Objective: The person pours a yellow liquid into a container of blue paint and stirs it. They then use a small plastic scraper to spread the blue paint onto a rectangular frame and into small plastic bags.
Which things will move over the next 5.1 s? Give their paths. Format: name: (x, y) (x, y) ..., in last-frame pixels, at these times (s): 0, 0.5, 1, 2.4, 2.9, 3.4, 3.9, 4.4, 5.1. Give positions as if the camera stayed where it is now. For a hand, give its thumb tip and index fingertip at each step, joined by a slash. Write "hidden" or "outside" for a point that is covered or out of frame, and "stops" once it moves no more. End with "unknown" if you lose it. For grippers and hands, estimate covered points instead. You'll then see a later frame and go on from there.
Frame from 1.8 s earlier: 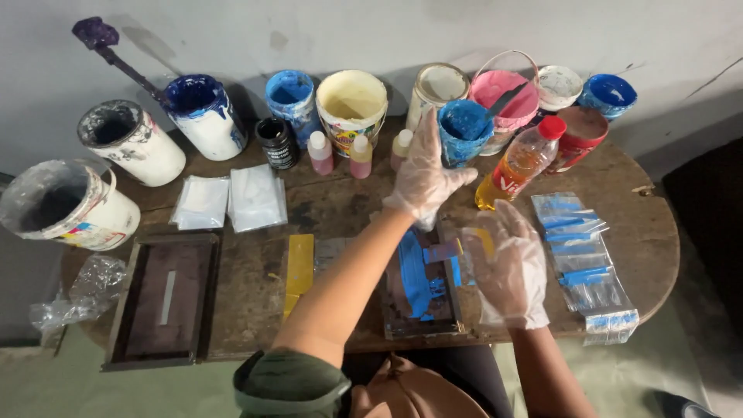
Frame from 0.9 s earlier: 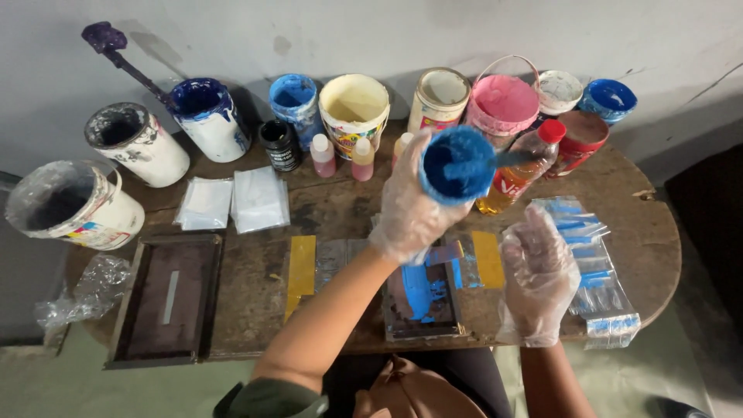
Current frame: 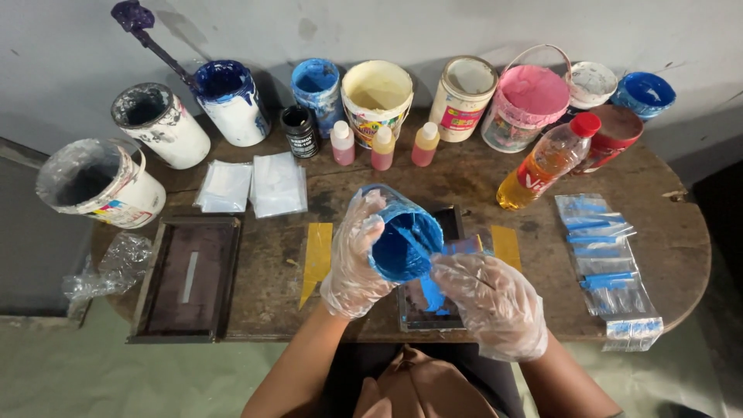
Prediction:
blue paint can: (397, 235) (399, 238) (404, 224) (390, 211) (391, 213) (389, 215) (388, 209) (385, 211) (375, 225)
blue-coated stirring stick: (430, 254) (433, 258) (433, 229) hidden hidden hidden (393, 209) (394, 197) (403, 230)
red-capped bottle of yellow liquid: (546, 164) (546, 164) (546, 164) (492, 202) (500, 187) (500, 186) (487, 203) (543, 155) (541, 143)
left hand: (422, 263)/(381, 222) (427, 269)/(386, 229) (426, 245)/(381, 197) (403, 224)/(376, 170) (413, 230)/(376, 185) (416, 235)/(381, 190) (408, 214)/(371, 176) (412, 216)/(357, 195) (400, 227)/(344, 231)
right hand: (451, 288)/(435, 275) (451, 288)/(437, 274) (448, 231)/(464, 200) (484, 210)/(486, 169) (514, 155)/(462, 153) (511, 159)/(458, 153) (484, 201)/(480, 157) (504, 170)/(533, 146) (507, 155)/(557, 135)

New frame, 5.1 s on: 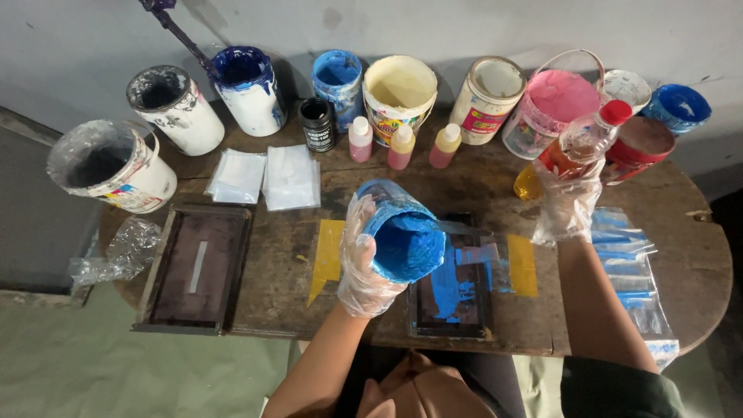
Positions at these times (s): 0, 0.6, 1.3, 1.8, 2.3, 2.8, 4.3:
blue paint can: (398, 233) (412, 229) (417, 230) (423, 233) (419, 233) (418, 231) (403, 217)
blue-coated stirring stick: (427, 240) (445, 224) (438, 234) (441, 242) (438, 246) (429, 249) (408, 221)
red-capped bottle of yellow liquid: (569, 153) (586, 159) stops
left hand: (421, 236)/(368, 239) (441, 246)/(403, 215) (443, 242)/(429, 223) (428, 240)/(425, 227) (429, 241)/(414, 230) (448, 252)/(410, 226) (424, 221)/(394, 197)
right hand: (530, 163)/(585, 146) (443, 225)/(445, 208) (449, 257)/(433, 244) (443, 240)/(439, 234) (459, 240)/(443, 236) (454, 260)/(435, 250) (419, 220)/(406, 219)

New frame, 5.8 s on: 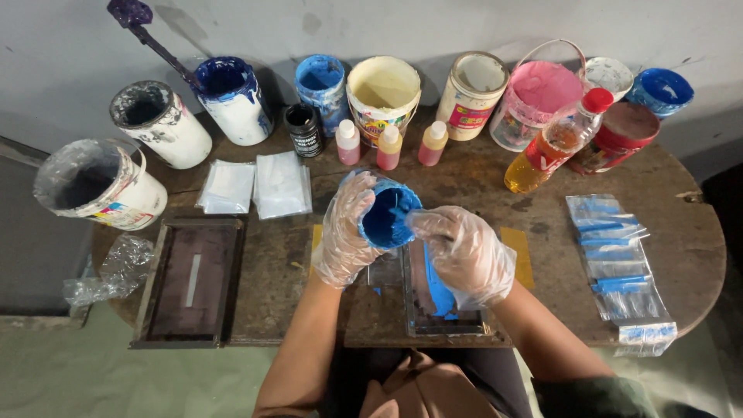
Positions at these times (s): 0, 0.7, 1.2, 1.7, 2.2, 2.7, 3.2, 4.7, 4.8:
blue-coated stirring stick: (405, 217) (401, 221) (407, 215) (398, 217) (400, 209) (391, 204) (392, 213) (402, 215) (399, 217)
right hand: (423, 227)/(413, 227) (421, 234)/(405, 228) (438, 228)/(415, 224) (409, 224)/(410, 213) (416, 224)/(403, 220) (408, 216)/(399, 203) (410, 221)/(396, 217) (422, 234)/(411, 225) (414, 238)/(404, 232)

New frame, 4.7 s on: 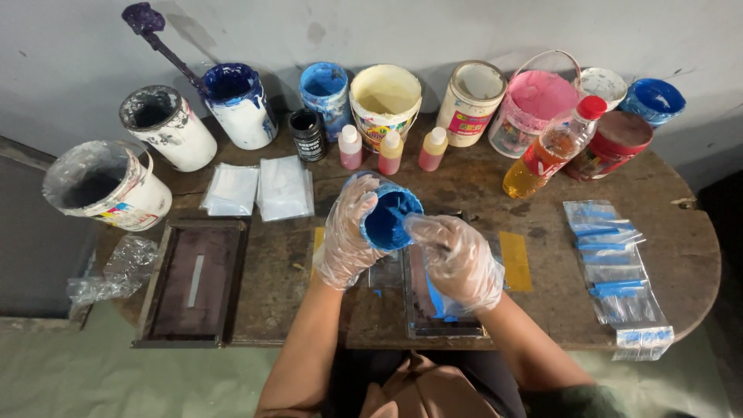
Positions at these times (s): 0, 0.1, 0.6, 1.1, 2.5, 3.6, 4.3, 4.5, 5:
blue paint can: (385, 215) (387, 215) (388, 214) (390, 208) (396, 192) stops
blue-coated stirring stick: (403, 217) (400, 219) (403, 219) (459, 213) (457, 206) (497, 278) (503, 297) (501, 292) (499, 287)
left hand: (412, 228)/(377, 194) (412, 231)/(377, 195) (409, 229)/(378, 195) (416, 218)/(377, 181) (412, 194)/(378, 162) (409, 196)/(372, 166) stops
right hand: (422, 236)/(411, 227) (414, 241)/(404, 234) (429, 238)/(413, 233) (519, 204)/(502, 215) (536, 218)/(518, 223) (536, 286)/(532, 285) (523, 305)/(527, 303) (535, 307)/(523, 302) (546, 306)/(535, 295)

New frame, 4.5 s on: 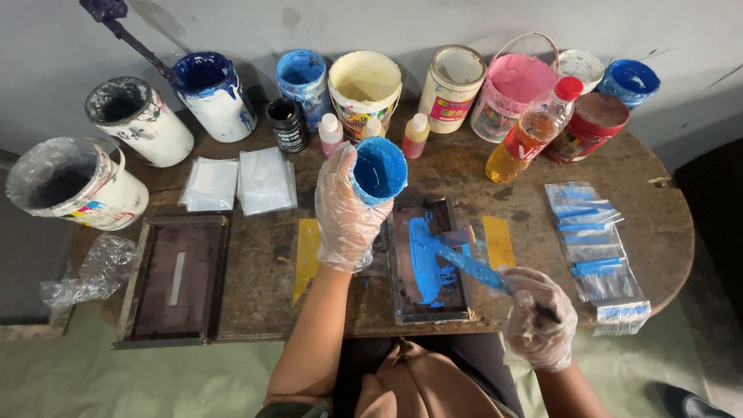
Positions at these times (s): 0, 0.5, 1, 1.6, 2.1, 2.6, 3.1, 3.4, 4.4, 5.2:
blue paint can: (376, 174) (375, 174) (376, 177) (337, 154) stops
blue-coated stirring stick: (485, 275) (483, 270) (504, 210) (360, 142) (350, 110) (351, 104) stops
small plastic scraper: (456, 237) (456, 237) (456, 237) (456, 237) (456, 237) (455, 242) (455, 243) (453, 243) (426, 230) (422, 224)
left hand: (393, 182)/(351, 152) (392, 183)/(350, 151) (392, 186)/(353, 153) (364, 173)/(306, 126) (367, 174)/(301, 125) (355, 175)/(296, 126) (353, 179)/(274, 133) (338, 185)/(265, 155) (404, 289)/(392, 269) (405, 291)/(392, 269)
right hand: (519, 289)/(507, 284) (529, 287)/(518, 276) (598, 225)/(593, 223) (460, 177)/(456, 153) (473, 233)/(475, 215) (456, 241)/(464, 226) (454, 243)/(462, 232) (456, 244)/(458, 227) (436, 241)/(426, 228) (435, 232)/(421, 221)

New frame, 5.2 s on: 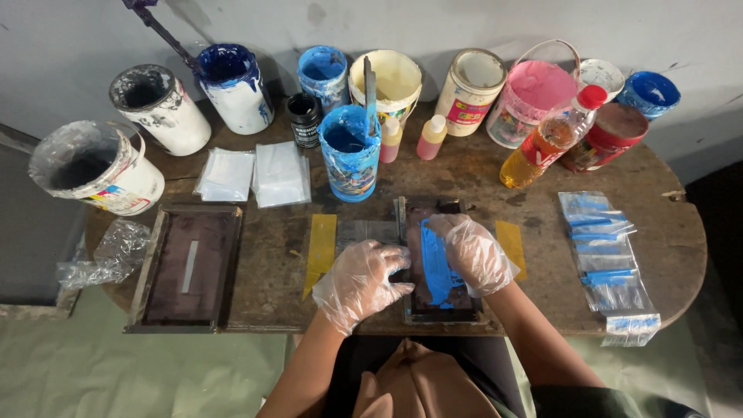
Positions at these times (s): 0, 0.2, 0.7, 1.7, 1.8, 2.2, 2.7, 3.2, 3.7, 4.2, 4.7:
small plastic scraper: (433, 225) (433, 227) (435, 239) (439, 271) (438, 272) (438, 274) (467, 250) (463, 242) (478, 242) (501, 235) (497, 239)
left hand: (414, 291)/(401, 269) (414, 292)/(401, 268) (417, 292)/(403, 269) (412, 287)/(404, 266) (413, 288)/(404, 266) (412, 282)/(405, 260) (413, 290)/(402, 266) (420, 271)/(394, 244) (411, 267)/(394, 237) stops
right hand: (444, 234)/(431, 223) (445, 234)/(431, 223) (439, 234)/(443, 226) (437, 270)/(436, 272) (437, 275)/(434, 273) (439, 274)/(433, 271) (480, 241)/(481, 231) (478, 242)/(483, 235) (492, 236)/(494, 233) (515, 234)/(518, 231) (507, 239)/(511, 236)

